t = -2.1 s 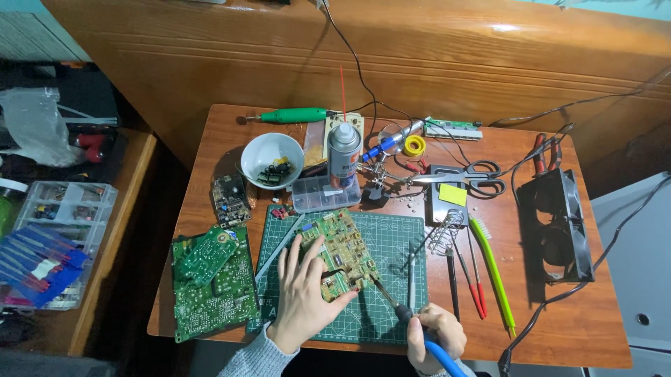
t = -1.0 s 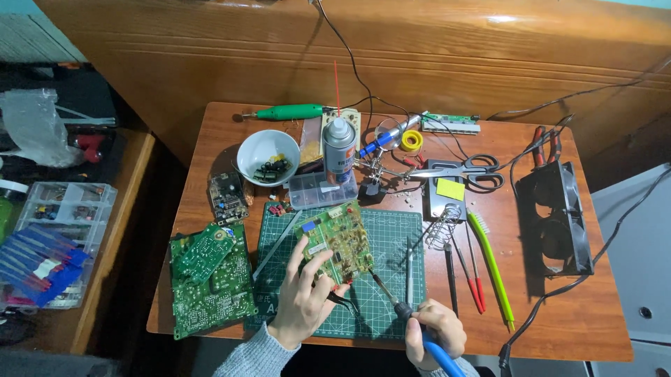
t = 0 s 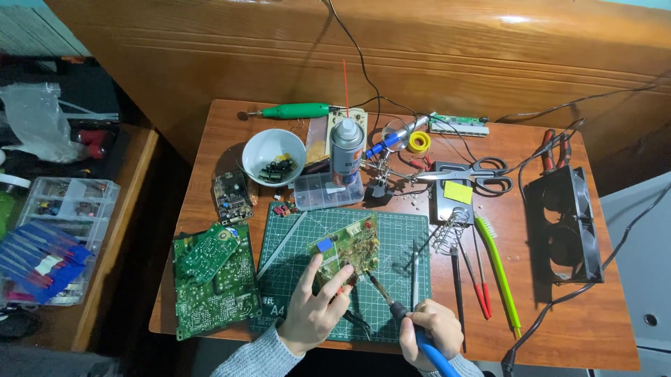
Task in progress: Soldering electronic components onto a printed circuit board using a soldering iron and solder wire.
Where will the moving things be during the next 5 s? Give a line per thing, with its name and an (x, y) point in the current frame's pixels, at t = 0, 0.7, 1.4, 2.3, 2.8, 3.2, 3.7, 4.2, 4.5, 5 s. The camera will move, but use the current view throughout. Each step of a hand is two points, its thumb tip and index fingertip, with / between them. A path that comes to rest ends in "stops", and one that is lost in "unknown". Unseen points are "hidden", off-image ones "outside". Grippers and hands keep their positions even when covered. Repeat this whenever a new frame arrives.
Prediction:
right hand: (406, 314)/(408, 324) (405, 314)/(407, 323) (405, 316)/(406, 323) (415, 308)/(414, 320) (415, 307)/(417, 319) stops

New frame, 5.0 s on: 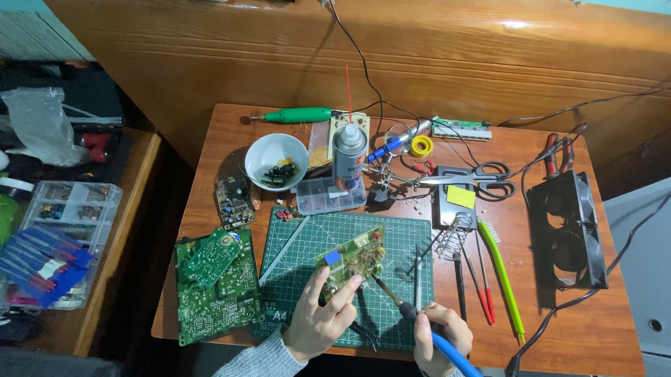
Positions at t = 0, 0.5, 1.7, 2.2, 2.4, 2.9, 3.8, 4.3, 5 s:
right hand: (421, 314)/(421, 321) (420, 315)/(420, 322) (419, 316)/(420, 324) (420, 317)/(420, 324) (418, 317)/(416, 324) (411, 318)/(412, 324) (409, 325)/(412, 328) (420, 317)/(419, 323) (426, 313)/(423, 324)

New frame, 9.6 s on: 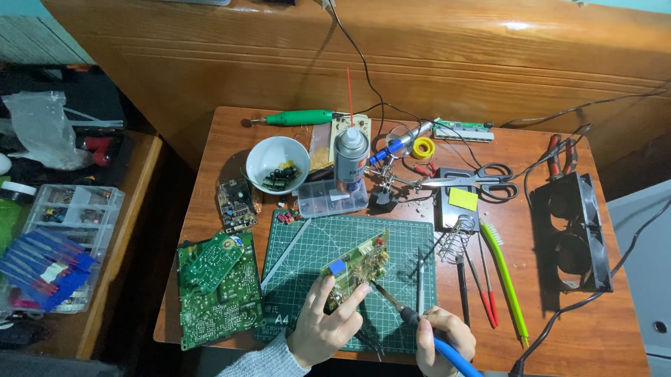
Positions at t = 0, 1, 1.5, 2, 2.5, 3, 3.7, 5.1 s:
green and tan circuit board with blue component: (353, 268) (347, 261) (339, 255) stops
blue-handled soldering iron: (417, 324) (412, 327) (414, 328) (406, 325) stops
black curved tweezers: (364, 337) (358, 330) (335, 294) stops
left hand: (360, 307)/(351, 318) (360, 299)/(347, 306) (352, 293)/(330, 295) stops
right hand: (424, 316)/(422, 328) (413, 321)/(415, 329) (415, 324)/(415, 328) (404, 322)/(407, 325) (402, 322)/(404, 327) (400, 323)/(402, 327) (402, 326)/(404, 333) (407, 321)/(409, 326)

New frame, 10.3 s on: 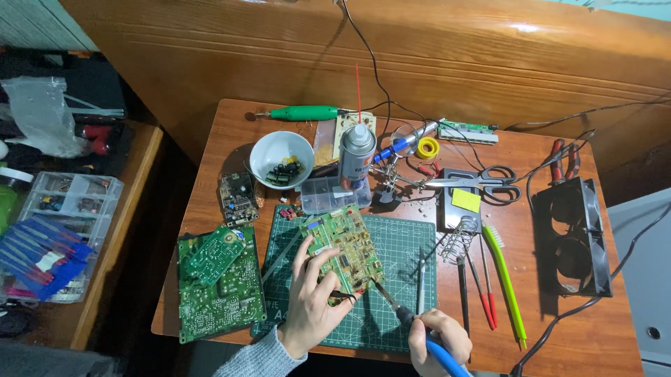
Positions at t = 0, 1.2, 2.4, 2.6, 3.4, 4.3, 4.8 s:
green and tan circuit board with blue component: (342, 251) (341, 252) (349, 255) (348, 255) (345, 254) (346, 263) (360, 243)
blue-handled soldering iron: (412, 324) (414, 324) (420, 324) (421, 324) (432, 330) (447, 323) (459, 324)
black curved tweezers: (341, 294) (340, 294) (355, 318) (355, 319) (347, 299) (385, 257) hidden
left hand: (357, 291)/(333, 294) (356, 291)/(333, 293) (360, 294)/(338, 304) (359, 293)/(338, 304) (366, 295)/(338, 295) (350, 258)/(373, 260) (352, 253)/(327, 264)
right hand: (417, 318)/(417, 325) (420, 319)/(418, 326) (427, 319)/(423, 326) (428, 320)/(425, 325) (443, 330)/(440, 327) (468, 334)/(470, 325) (497, 359)/(478, 326)

